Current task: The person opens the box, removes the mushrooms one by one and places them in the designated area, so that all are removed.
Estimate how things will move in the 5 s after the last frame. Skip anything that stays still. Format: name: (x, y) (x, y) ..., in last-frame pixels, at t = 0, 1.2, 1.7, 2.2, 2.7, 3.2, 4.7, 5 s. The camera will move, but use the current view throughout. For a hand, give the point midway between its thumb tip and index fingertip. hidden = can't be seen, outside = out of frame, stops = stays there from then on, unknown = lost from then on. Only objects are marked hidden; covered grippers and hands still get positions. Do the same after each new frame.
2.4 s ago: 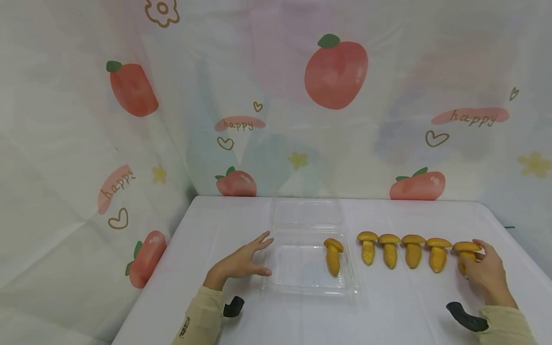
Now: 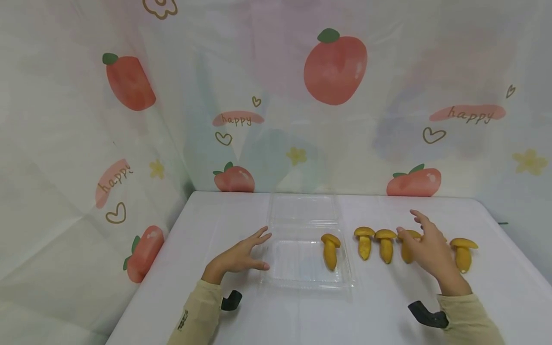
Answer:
yellow toy mushroom: (330, 250) (330, 250) (330, 250) (330, 250) (330, 253) (329, 253) (344, 230) (350, 232)
right hand: (413, 218) (349, 242) (341, 244) (338, 242) (338, 248) (336, 248) (349, 226) (353, 227)

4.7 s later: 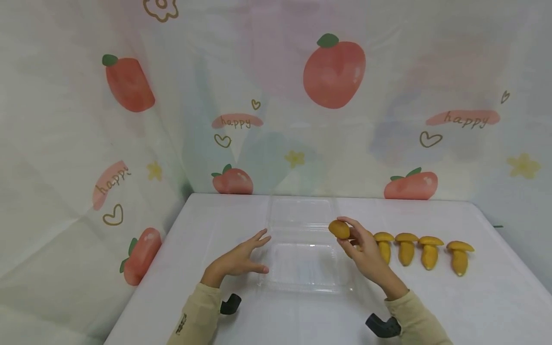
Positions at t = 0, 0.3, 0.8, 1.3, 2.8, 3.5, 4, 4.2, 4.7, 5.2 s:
yellow toy mushroom: (342, 232) (348, 235) (363, 232) (373, 232) (449, 231) (477, 240) (493, 251) (495, 258) (490, 260) (486, 259)
right hand: (348, 228) (352, 229) (372, 227) (380, 229) (455, 224) (484, 233) (504, 245) (508, 253) (503, 256) (499, 255)

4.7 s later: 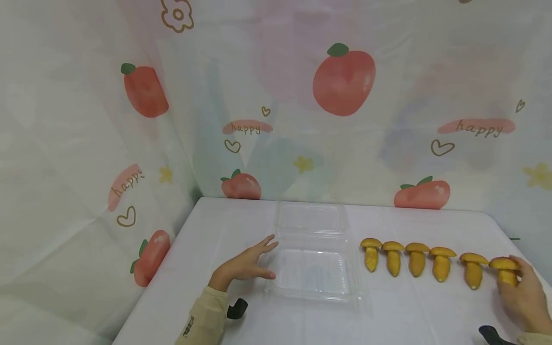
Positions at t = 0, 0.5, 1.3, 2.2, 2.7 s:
yellow toy mushroom: (506, 272) (502, 271) (492, 268) stops
right hand: (520, 269) (516, 269) (507, 265) (509, 265) unknown

